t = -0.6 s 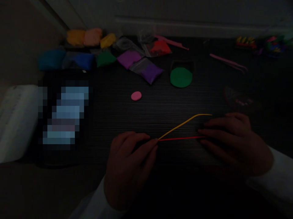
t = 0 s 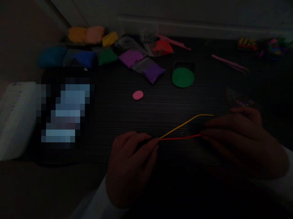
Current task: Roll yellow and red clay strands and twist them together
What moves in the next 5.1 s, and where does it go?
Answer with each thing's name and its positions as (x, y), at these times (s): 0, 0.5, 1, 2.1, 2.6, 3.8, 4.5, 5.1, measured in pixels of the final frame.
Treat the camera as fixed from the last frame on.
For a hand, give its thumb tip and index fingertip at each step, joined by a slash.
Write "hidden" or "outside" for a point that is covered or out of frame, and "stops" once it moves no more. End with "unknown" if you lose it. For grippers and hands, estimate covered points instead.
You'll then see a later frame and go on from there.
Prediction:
yellow clay strand: (181, 125) (181, 126) (180, 126) (181, 126) (183, 124) (184, 123) (187, 130) (189, 137)
red clay strand: (179, 138) (179, 136) (173, 124) (169, 117) (169, 116) (169, 116) (169, 116) (170, 114)
left hand: (152, 150)/(158, 140) (151, 150)/(158, 139) (150, 150)/(158, 140) (150, 150)/(158, 140) (150, 150)/(158, 139) (160, 145)/(162, 137) (161, 141)/(164, 133) (161, 142)/(165, 132)
right hand: (212, 139)/(204, 136) (217, 143)/(205, 136) (200, 114)/(190, 110) (210, 107)/(203, 102) (211, 117)/(205, 114) (227, 115)/(218, 110) (237, 132)/(226, 125) (250, 149)/(229, 142)

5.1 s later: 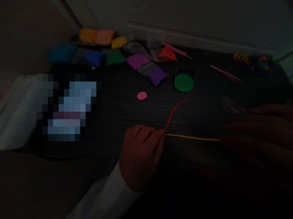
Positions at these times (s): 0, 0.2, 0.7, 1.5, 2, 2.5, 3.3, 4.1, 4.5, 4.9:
yellow clay strand: (188, 137) (187, 136) (184, 126) (166, 118) (165, 118) (164, 117) (157, 121) (152, 117) (163, 101) (166, 103)
red clay strand: (171, 115) (171, 117) (171, 116) (169, 118) (169, 118) (170, 118) (161, 123) (155, 123) (134, 133) (135, 132)
left hand: (162, 140)/(165, 132) (161, 142)/(163, 134) (160, 142)/(163, 135) (160, 142)/(163, 135) (159, 142)/(162, 132) (155, 143)/(159, 138) (143, 147)/(147, 141) (137, 139)/(141, 131) (177, 120)/(179, 117) (180, 124)/(181, 125)
right hand: (239, 148)/(222, 141) (237, 147)/(222, 139) (224, 120)/(213, 113) (175, 95)/(168, 92) (176, 97)/(169, 92) (186, 105)/(181, 104) (172, 103)/(163, 96) (185, 108)/(177, 104) (174, 100)/(170, 95) (179, 105)/(175, 104)

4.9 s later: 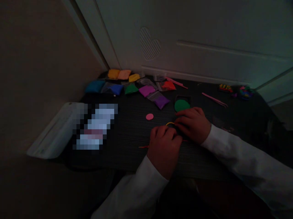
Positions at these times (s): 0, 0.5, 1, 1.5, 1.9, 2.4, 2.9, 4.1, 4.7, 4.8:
yellow clay strand: (168, 123) (181, 141) (184, 148) (182, 147) (180, 148) (180, 147) (179, 148) (179, 147) (182, 146) (183, 146)
red clay strand: (145, 147) (163, 154) (183, 154) (181, 152) (180, 151) (180, 151) (180, 152) (179, 146) (183, 143) (183, 143)
left hand: (180, 141)/(181, 141) (201, 159)/(200, 161) (174, 160)/(177, 151) (163, 155)/(166, 149) (162, 155)/(166, 147) (170, 155)/(173, 148) (169, 155)/(172, 148) (168, 154)/(172, 147) (170, 154)/(173, 147) (174, 154)/(178, 147)
right hand: (179, 125)/(176, 123) (203, 142)/(199, 138) (210, 146)/(206, 142) (212, 147)/(208, 143) (209, 151)/(204, 144) (195, 161)/(191, 153) (195, 158)/(190, 153) (188, 142)/(184, 139) (206, 150)/(202, 142) (205, 149)/(201, 142)

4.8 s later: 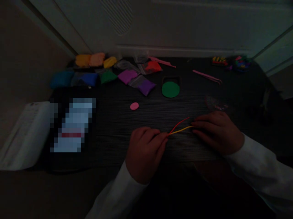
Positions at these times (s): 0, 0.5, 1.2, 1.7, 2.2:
yellow clay strand: (174, 133) (177, 133) (174, 129) stops
red clay strand: (173, 130) (174, 128) (177, 126) stops
left hand: (164, 142)/(167, 134) (168, 138)/(172, 132) (168, 138)/(172, 132) (167, 139)/(170, 130) (155, 142)/(158, 136)
right hand: (197, 132)/(192, 125) (200, 133)/(195, 128) (187, 116)/(183, 113) (185, 116)/(179, 111) (187, 121)/(183, 118)

